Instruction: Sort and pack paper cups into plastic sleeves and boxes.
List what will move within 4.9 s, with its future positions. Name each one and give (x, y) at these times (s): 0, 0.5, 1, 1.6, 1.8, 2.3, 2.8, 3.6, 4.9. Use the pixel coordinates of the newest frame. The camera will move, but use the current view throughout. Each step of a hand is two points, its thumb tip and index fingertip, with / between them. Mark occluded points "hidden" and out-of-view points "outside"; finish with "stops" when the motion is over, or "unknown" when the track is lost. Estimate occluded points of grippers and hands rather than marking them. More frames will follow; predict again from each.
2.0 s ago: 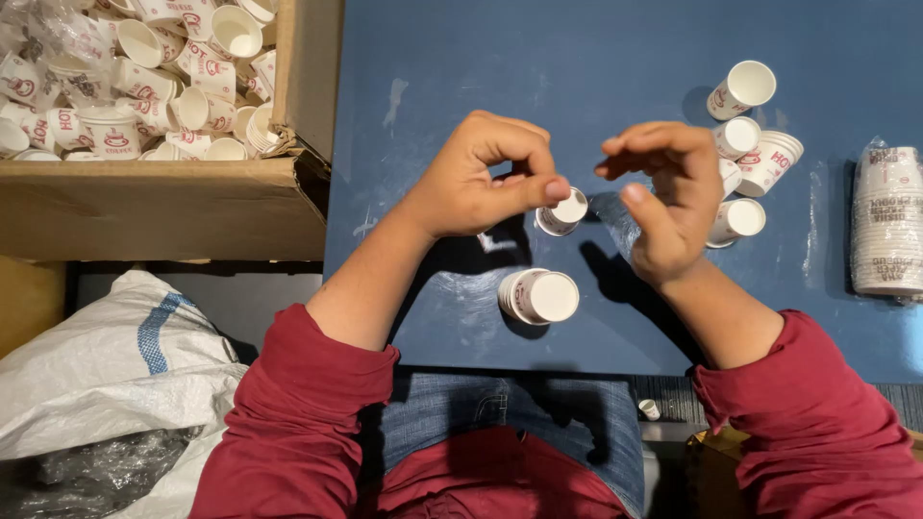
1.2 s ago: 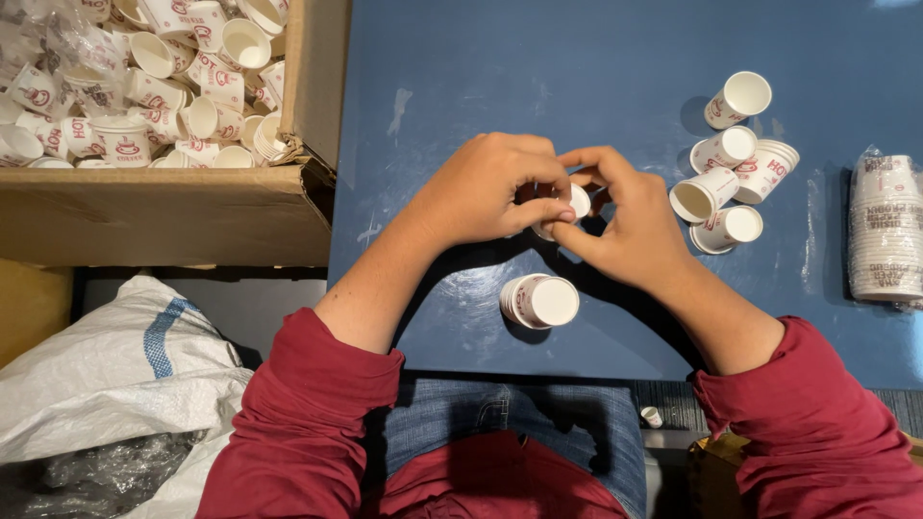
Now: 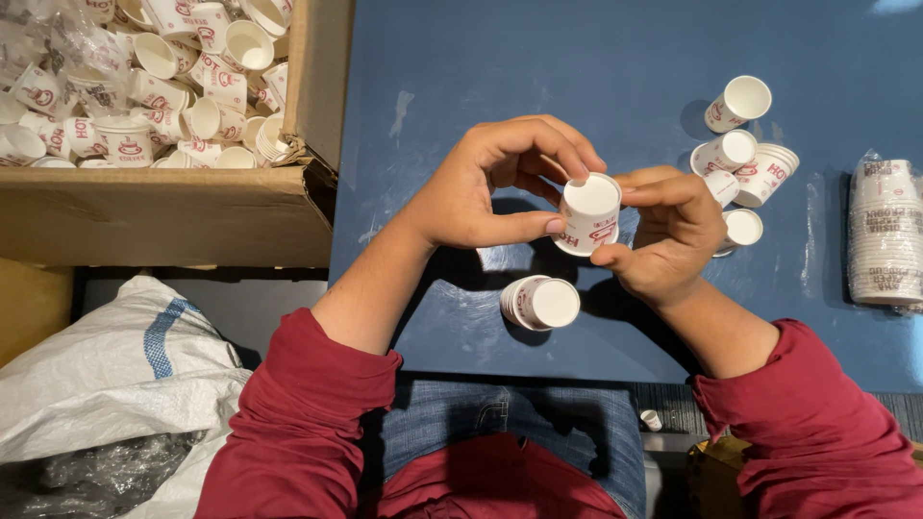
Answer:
white paper cup with red print: (590, 215) (575, 267) (561, 297) (556, 297) stops
white paper cup with red print: (720, 187) (720, 187) (720, 187) (720, 187) (720, 187) (720, 187) (720, 187) hidden (564, 178)
white paper cup with red print: (693, 201) (693, 201) (693, 201) (693, 201) (693, 201) (693, 201) (693, 201) hidden (540, 182)
left hand: (562, 224)/(576, 183) (550, 288)/(580, 216) (537, 310)/(578, 267) (532, 309)/(575, 267) (531, 312)/(574, 271) (520, 312)/(546, 291) (514, 318)/(532, 291) (561, 182)/(545, 169) (569, 164)/(535, 150)
right hand: (599, 262)/(634, 198) (603, 282)/(630, 245) (576, 312)/(581, 283) (570, 309)/(575, 283) (569, 313)/(573, 284) (558, 322)/(562, 292) (557, 308)/(567, 281) (668, 174)/(715, 121) (564, 187)/(573, 151)

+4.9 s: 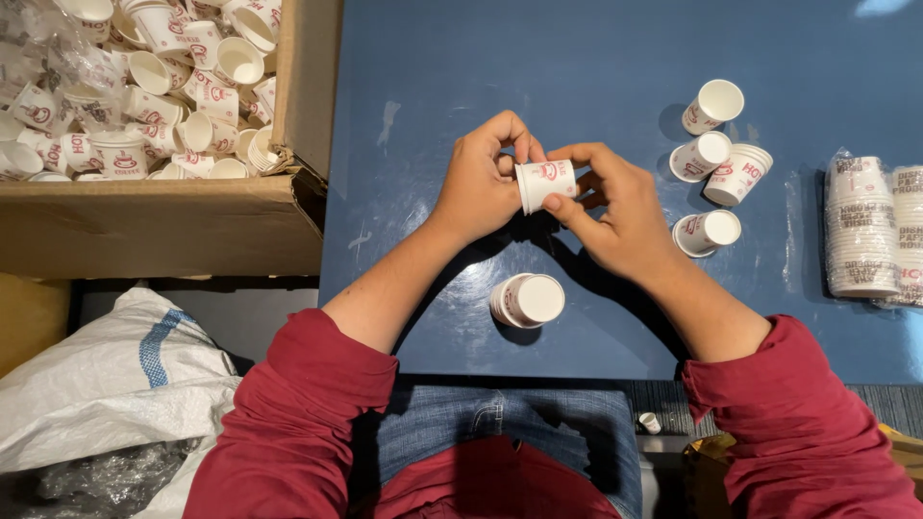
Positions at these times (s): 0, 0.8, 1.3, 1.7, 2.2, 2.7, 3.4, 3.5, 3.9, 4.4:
white paper cup with red print: (548, 185) (559, 174) (559, 174) (568, 170) (592, 197) (584, 234) (563, 295) (563, 286) (562, 297) (555, 302)
white paper cup with red print: (525, 189) (530, 180) (528, 185) (535, 179) (520, 183) (514, 207) stops
left hand: (554, 171)/(521, 159) (551, 203)/(543, 159) (552, 211)/(532, 165) (537, 176)/(536, 153) (489, 175)/(498, 165) (502, 144)/(514, 136) (537, 313)/(563, 279) (540, 303)/(551, 274) (532, 313)/(553, 279) (525, 318)/(544, 289)
right hand: (550, 194)/(558, 159) (571, 173)/(596, 128) (557, 186)/(569, 144) (563, 180)/(581, 139) (618, 200)/(595, 151) (605, 261)/(595, 184) (578, 314)/(582, 266) (584, 302)/(586, 257) (580, 312)/(590, 265) (561, 318)/(575, 282)

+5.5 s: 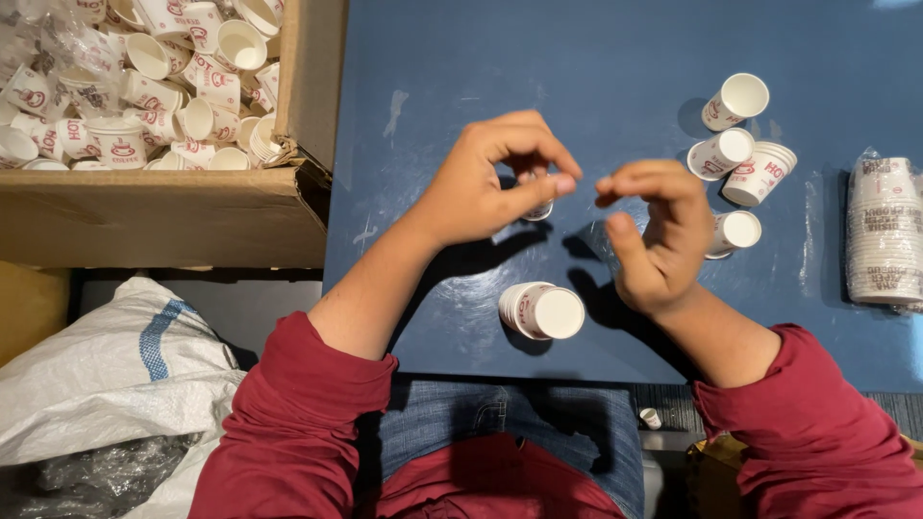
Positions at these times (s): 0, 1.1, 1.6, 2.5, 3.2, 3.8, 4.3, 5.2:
white paper cup with red print: (537, 202) (581, 181) (604, 190) (587, 236) (598, 284) (586, 297) (596, 316) (580, 299)
left hand: (570, 186)/(572, 177) (568, 157)/(552, 157) (583, 195)/(585, 170) (601, 233)/(588, 215) (535, 239)/(567, 208) (556, 320)/(572, 284) (513, 364)/(597, 224) (533, 311)/(584, 208)
right hand: (616, 233)/(626, 195) (576, 202)/(590, 141) (623, 204)/(621, 148) (602, 248)/(628, 203) (619, 310)/(644, 240) (602, 325)/(625, 263) (615, 342)/(644, 285) (592, 317)/(599, 276)

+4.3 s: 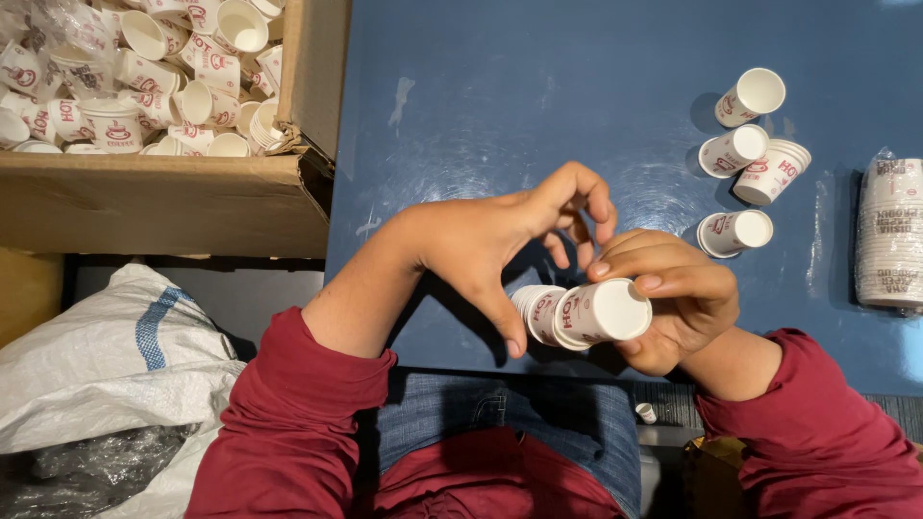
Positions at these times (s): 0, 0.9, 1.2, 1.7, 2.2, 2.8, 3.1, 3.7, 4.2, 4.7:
white paper cup with red print: (603, 313) (586, 295) (582, 298) (566, 301) (555, 299) (539, 306) stops
white paper cup with red print: (740, 231) (740, 231) (740, 231) (740, 231) (740, 231) (740, 231) (740, 231) (779, 199) (771, 195) (797, 189)
white paper cup with red print: hidden hidden hidden hidden hidden hidden hidden hidden (677, 221) (691, 205)
left hand: (516, 360)/(605, 217) (537, 305)/(592, 201) (551, 320)/(574, 277) (535, 317)/(558, 291) (523, 331)/(541, 292) (547, 143)/(573, 168) (638, 166)/(649, 144) (657, 248)/(675, 216) (661, 245)/(683, 210) (669, 236)/(695, 192)
right hand: (620, 338)/(652, 280) (598, 313)/(605, 271) (590, 313)/(599, 272) (574, 315)/(576, 290) (580, 314)/(577, 283) (674, 144)/(704, 125) (756, 169)/(791, 152) (689, 250)/(725, 213) (669, 245)/(715, 196) (698, 233)/(741, 199)

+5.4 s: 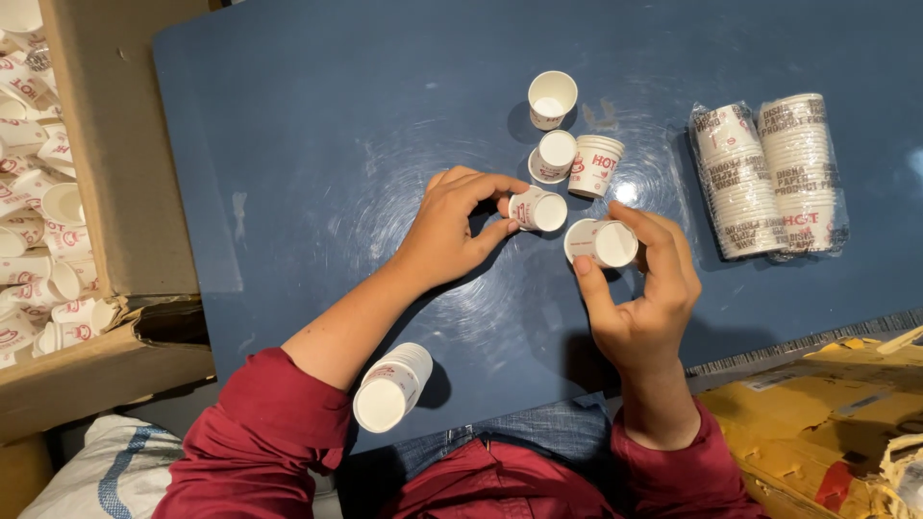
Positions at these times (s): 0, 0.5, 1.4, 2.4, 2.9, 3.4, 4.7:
white paper cup with red print: (601, 244) (582, 276) (369, 416) (383, 434) (372, 460) (385, 442) (375, 444)
white paper cup with red print: (538, 211) (528, 241) stops
left hand: (516, 225)/(524, 192) (443, 184)/(439, 160) (368, 402)/(334, 349) (405, 457)/(370, 412) (389, 469)/(372, 450) (392, 467)/(372, 450) (417, 448)/(391, 381)
right hand: (582, 252)/(616, 211) (581, 284)/(618, 225) (442, 367)/(416, 299) (451, 400)/(454, 373) (432, 444)/(442, 382) (433, 431)/(439, 404) (430, 408)/(403, 326)

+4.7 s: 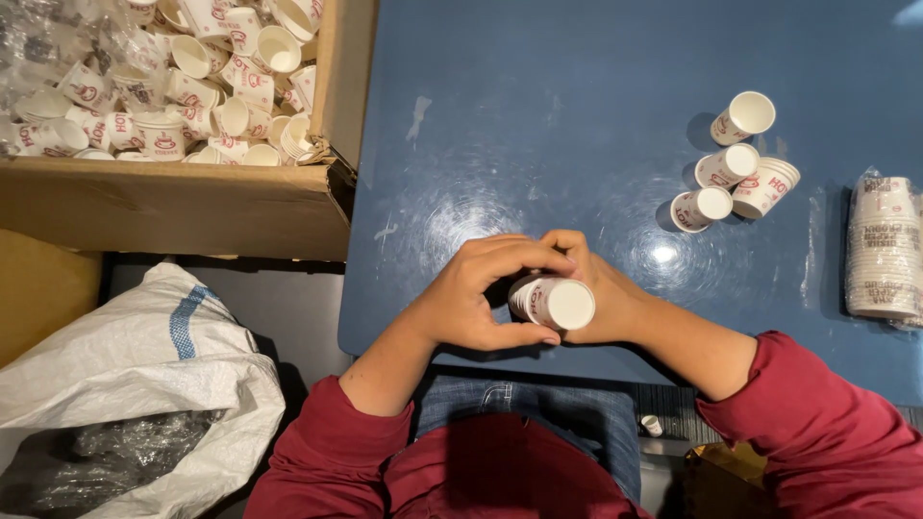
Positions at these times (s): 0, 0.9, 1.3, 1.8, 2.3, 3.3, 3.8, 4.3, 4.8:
left hand: (556, 341)/(567, 268) (557, 338)/(563, 275) (543, 345)/(543, 288) (531, 346)/(532, 292) (516, 366)/(512, 254) (399, 406)/(388, 338) (193, 439)/(165, 423) (61, 289)/(19, 257) (165, 7)/(153, 25)
right hand: (531, 333)/(547, 246) (535, 330)/(520, 289) (528, 326)/(506, 270) (531, 330)/(511, 257) (527, 339)/(533, 260) (526, 386)/(535, 368) (222, 455)/(189, 434) (72, 262)/(41, 223) (156, 97)/(149, 68)

